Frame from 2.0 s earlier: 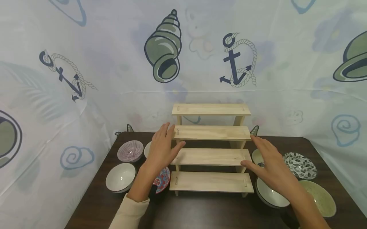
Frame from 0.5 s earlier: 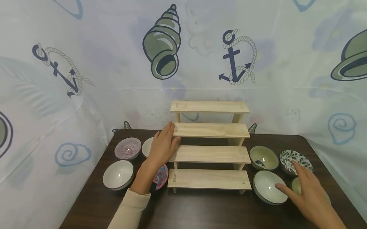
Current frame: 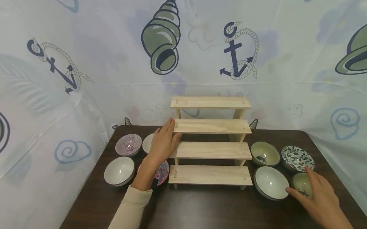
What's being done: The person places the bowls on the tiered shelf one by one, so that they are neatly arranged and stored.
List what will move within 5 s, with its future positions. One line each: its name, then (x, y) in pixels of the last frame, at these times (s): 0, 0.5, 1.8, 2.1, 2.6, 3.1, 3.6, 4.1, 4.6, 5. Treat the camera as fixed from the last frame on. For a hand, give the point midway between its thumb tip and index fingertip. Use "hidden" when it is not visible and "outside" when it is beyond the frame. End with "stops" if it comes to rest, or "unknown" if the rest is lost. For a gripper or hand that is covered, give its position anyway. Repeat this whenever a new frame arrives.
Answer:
olive green bowl with blue fish motif: (307, 187) (307, 187) (305, 186) (308, 187) (322, 179) (325, 180) (320, 179) (309, 177) (295, 167) (287, 163)
right hand: (292, 173) (304, 184) (306, 185) (312, 189) (323, 181) (319, 179) (310, 176) (298, 171) (286, 166) (276, 163)

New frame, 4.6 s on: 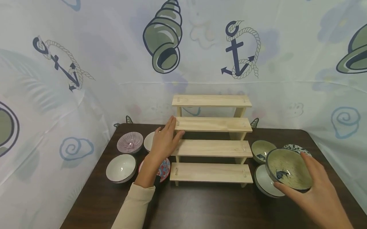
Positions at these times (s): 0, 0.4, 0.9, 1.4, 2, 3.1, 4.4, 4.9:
olive green bowl with blue fish motif: (289, 169) (281, 165) (271, 165) (263, 161) (249, 154) (226, 145) (208, 131) (206, 127)
right hand: (284, 164) (275, 161) (264, 161) (255, 157) (241, 151) (218, 144) (201, 130) (200, 126)

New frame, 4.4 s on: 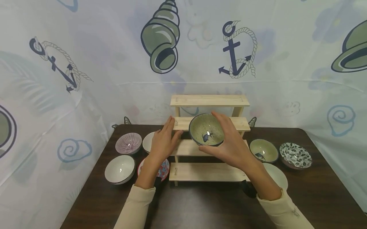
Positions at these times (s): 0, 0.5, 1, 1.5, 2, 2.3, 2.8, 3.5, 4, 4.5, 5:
olive green bowl with blue fish motif: (207, 130) (205, 126) (205, 120) (206, 113) (203, 109) (202, 107) (200, 103) (200, 96) (200, 90) (199, 87) (198, 88)
right hand: (200, 129) (199, 126) (198, 118) (199, 110) (197, 107) (196, 104) (194, 100) (195, 93) (195, 86) (194, 83) (192, 83)

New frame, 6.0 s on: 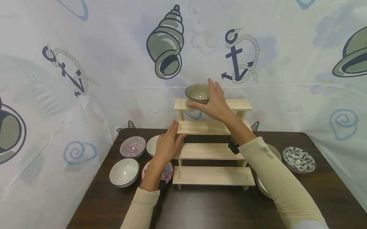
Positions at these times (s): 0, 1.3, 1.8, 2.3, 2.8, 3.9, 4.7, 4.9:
right hand: (195, 91) (236, 121) (246, 128) (252, 132) (259, 136) (283, 143) (291, 150) (293, 151)

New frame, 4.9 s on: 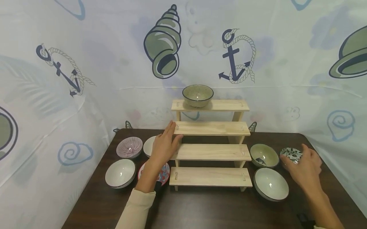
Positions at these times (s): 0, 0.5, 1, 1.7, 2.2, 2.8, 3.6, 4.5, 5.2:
black and white floral bowl: (295, 158) (295, 158) (297, 160) (295, 159) (294, 159) (295, 160) (301, 156) (296, 150) (289, 151)
right hand: (289, 150) (290, 154) (291, 157) (292, 157) (289, 158) (292, 157) (301, 153) (292, 147) (283, 145)

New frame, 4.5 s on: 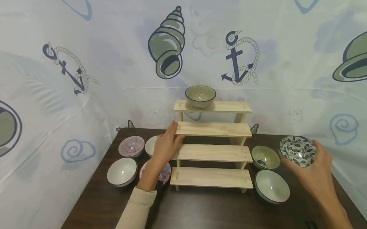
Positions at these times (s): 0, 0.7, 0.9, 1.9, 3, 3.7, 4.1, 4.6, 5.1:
black and white floral bowl: (298, 151) (289, 152) (287, 151) (277, 148) (272, 143) (263, 137) (261, 133) (254, 128) (249, 125)
right hand: (294, 149) (285, 147) (283, 147) (273, 144) (268, 139) (259, 133) (256, 130) (249, 124) (243, 121)

